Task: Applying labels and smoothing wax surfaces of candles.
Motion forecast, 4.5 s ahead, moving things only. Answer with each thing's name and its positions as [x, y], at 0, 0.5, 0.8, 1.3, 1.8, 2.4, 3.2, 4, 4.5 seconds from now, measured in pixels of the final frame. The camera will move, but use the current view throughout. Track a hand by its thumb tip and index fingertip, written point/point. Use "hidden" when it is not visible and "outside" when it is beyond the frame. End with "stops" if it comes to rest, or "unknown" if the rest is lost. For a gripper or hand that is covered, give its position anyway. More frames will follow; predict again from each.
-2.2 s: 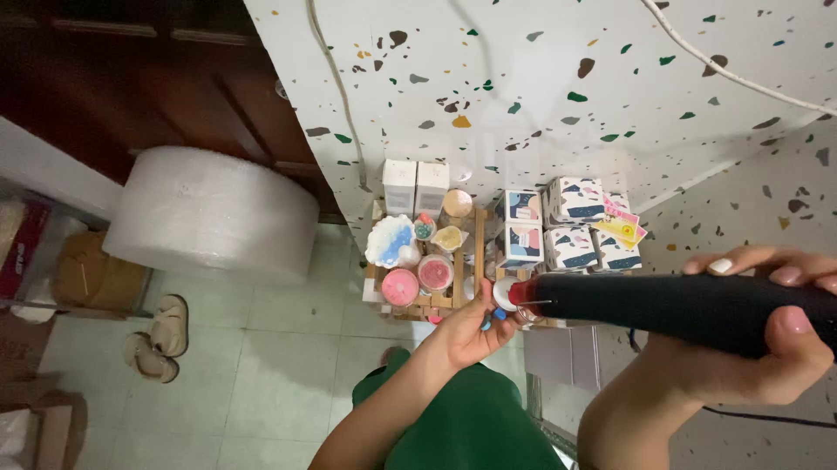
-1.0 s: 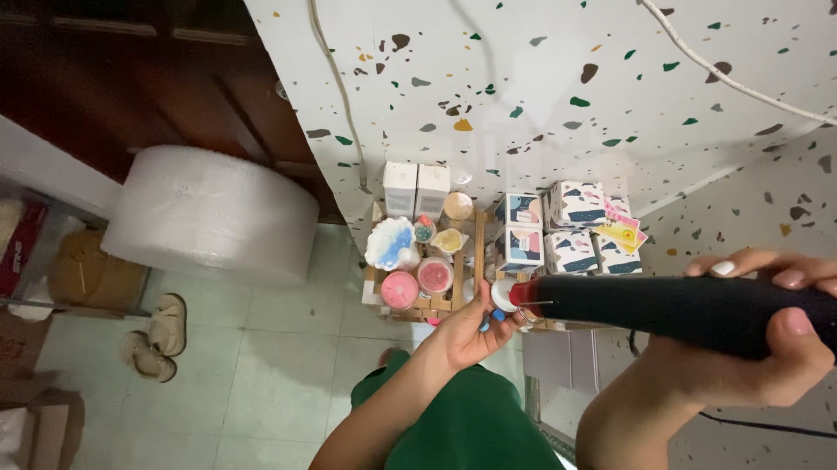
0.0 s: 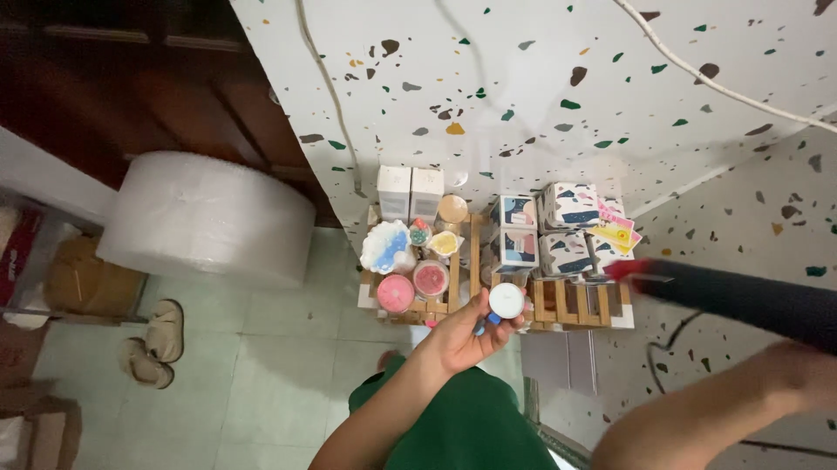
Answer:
black heat gun with red nozzle: [739, 299] [661, 296] [616, 297] [598, 310] stops
white tealight candle: [506, 300] [496, 289] [484, 278] [470, 274] [463, 277] [461, 282] [465, 287] [457, 281] [469, 289]
bright blue wax heart: [493, 319] [494, 313] [492, 305] [478, 299] [475, 302] [479, 318] [524, 296] [475, 318] [485, 317]
light blue wax heart: [480, 329] [479, 327] [477, 321] [466, 314] [463, 318] [459, 324] stops
left hand: [480, 284]/[515, 293] [473, 271]/[519, 284] [460, 262]/[504, 276] [447, 258]/[486, 267] [441, 260]/[481, 269] [443, 262]/[478, 279] [442, 266]/[481, 277] [439, 264]/[475, 281] [449, 274]/[499, 274]
right hand: [819, 319]/[815, 302] [671, 343]/[658, 346] [626, 313]/[617, 312] [627, 294]/[618, 300] [477, 312]/[477, 295] [478, 332]/[483, 308] [539, 288]/[520, 294] [483, 338]/[479, 313] [486, 337]/[489, 311]

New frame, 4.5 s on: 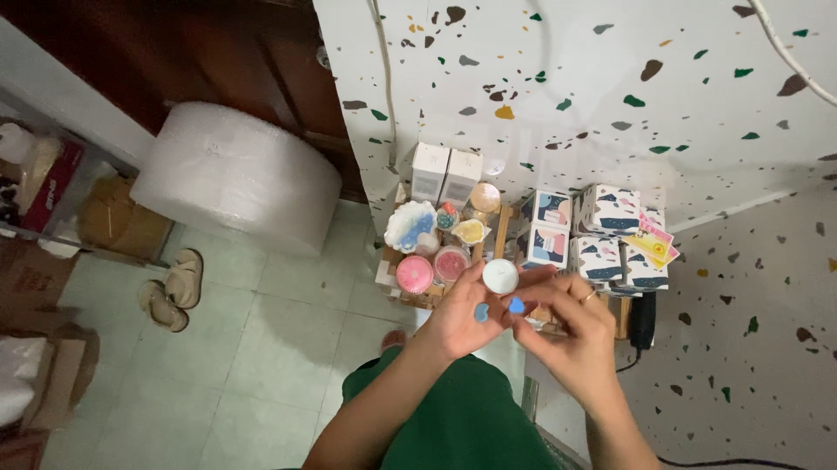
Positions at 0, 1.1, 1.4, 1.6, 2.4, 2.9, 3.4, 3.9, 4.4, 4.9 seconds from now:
white tealight candle: [500, 275] [515, 279] [516, 279] [516, 281] [500, 273] [515, 279] stops
bright blue wax heart: [515, 305] [508, 286] [510, 286] [510, 288] [494, 278] [512, 287] stops
light blue wax heart: [481, 312] [486, 317] [488, 317] [489, 317] [512, 289] [528, 271] [526, 272] stops
left hand: [482, 257]/[534, 265] [493, 273]/[529, 274] [495, 273]/[529, 277] [493, 272]/[523, 278] [478, 258]/[528, 256] [497, 275]/[517, 263] [498, 270]/[510, 267] [498, 272]/[508, 271] [497, 269]/[501, 289] [497, 271]/[504, 285]
right hand: [513, 326]/[520, 300] [509, 304]/[513, 285] [513, 300]/[515, 285] [513, 302]/[514, 285] [520, 323]/[515, 308] [540, 278]/[540, 273] [538, 282]/[538, 274] stops

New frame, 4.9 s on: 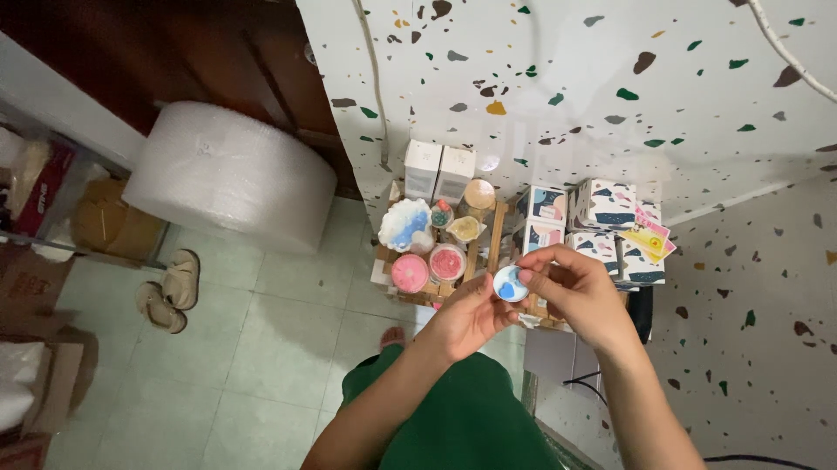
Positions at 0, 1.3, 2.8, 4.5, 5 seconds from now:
black heat gun with red nozzle: [641, 312] [642, 307] [694, 310] [630, 305] hidden
white tealight candle: [511, 283] [489, 271] [502, 289] [480, 272] [398, 288]
bright blue wax heart: [506, 291] [488, 277] [496, 284] [479, 286] [362, 342]
light blue wax heart: [517, 278] [502, 267] [506, 297] [494, 276] [368, 325]
left hand: [489, 272]/[496, 285] [477, 257]/[507, 247] [475, 259]/[511, 286] [463, 281]/[485, 266] [340, 343]/[361, 336]
right hand: [526, 280]/[526, 270] [650, 320]/[636, 327] [834, 333]/[808, 285] [637, 319]/[632, 308] unknown

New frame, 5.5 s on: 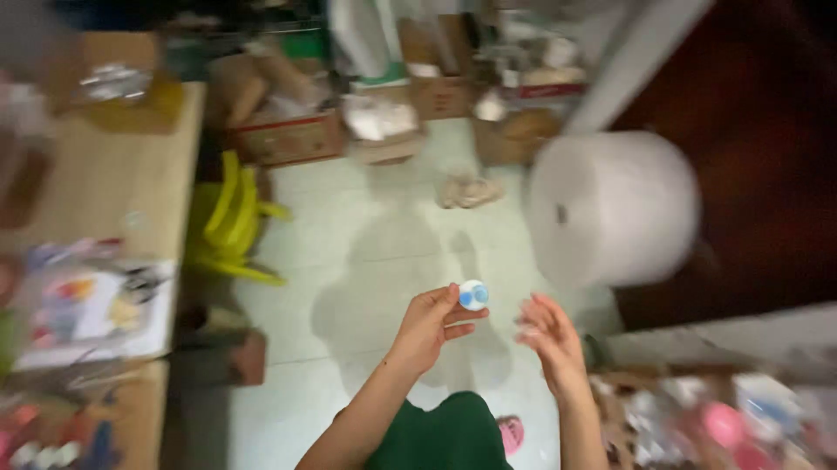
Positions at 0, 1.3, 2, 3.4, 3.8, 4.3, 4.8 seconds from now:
white tealight candle: [473, 295] [165, 214] stops
left hand: [454, 283]/[469, 296] [1, 333]/[15, 328] outside outside outside outside [42, 394]/[79, 359]
right hand: [533, 333]/[540, 304] [91, 238]/[85, 232] [27, 425]/[34, 418] outside outside outside [110, 395]/[108, 390]

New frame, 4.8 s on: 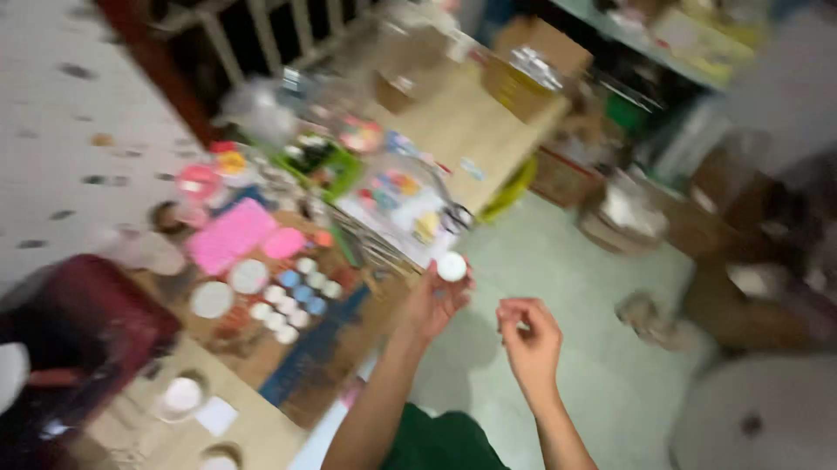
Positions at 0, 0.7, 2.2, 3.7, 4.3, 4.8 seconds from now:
white tealight candle: [451, 266] [302, 288] [431, 249] outside outside outside
small blue wax pieces: hidden [311, 321] [430, 285] outside outside outside
left hand: [425, 259]/[456, 255] [281, 293]/[306, 292] [413, 250]/[447, 249] outside outside outside
right hand: [495, 310]/[495, 305] [430, 313]/[432, 310] [446, 295]/[449, 279] outside outside unknown

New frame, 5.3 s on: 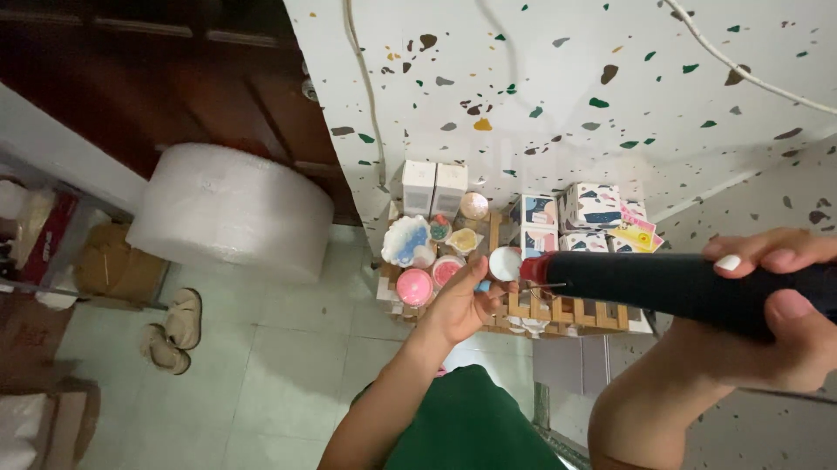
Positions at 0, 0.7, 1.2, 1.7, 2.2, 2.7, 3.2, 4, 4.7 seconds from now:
black heat gun with red nozzle: [687, 287] [683, 296] [681, 296] [685, 296] [684, 297] [683, 296] [682, 299] stops
white tealight candle: [505, 264] [502, 271] [503, 271] [505, 273] [505, 273] [508, 269] [512, 274] [508, 274] [494, 280]
left hand: [480, 260]/[500, 260] [479, 265]/[508, 264] [480, 265]/[505, 268] [480, 266]/[505, 270] [481, 266]/[508, 268] [488, 277]/[509, 252] [500, 291]/[503, 251] [486, 273]/[511, 260] [483, 251]/[503, 286]
right hand: [791, 305]/[785, 253] [791, 312]/[787, 264] [790, 311]/[783, 263] [792, 312]/[788, 268] [792, 310]/[789, 264] [786, 312]/[785, 267] [783, 317]/[781, 270] [797, 323]/[789, 273] [825, 328]/[811, 281]

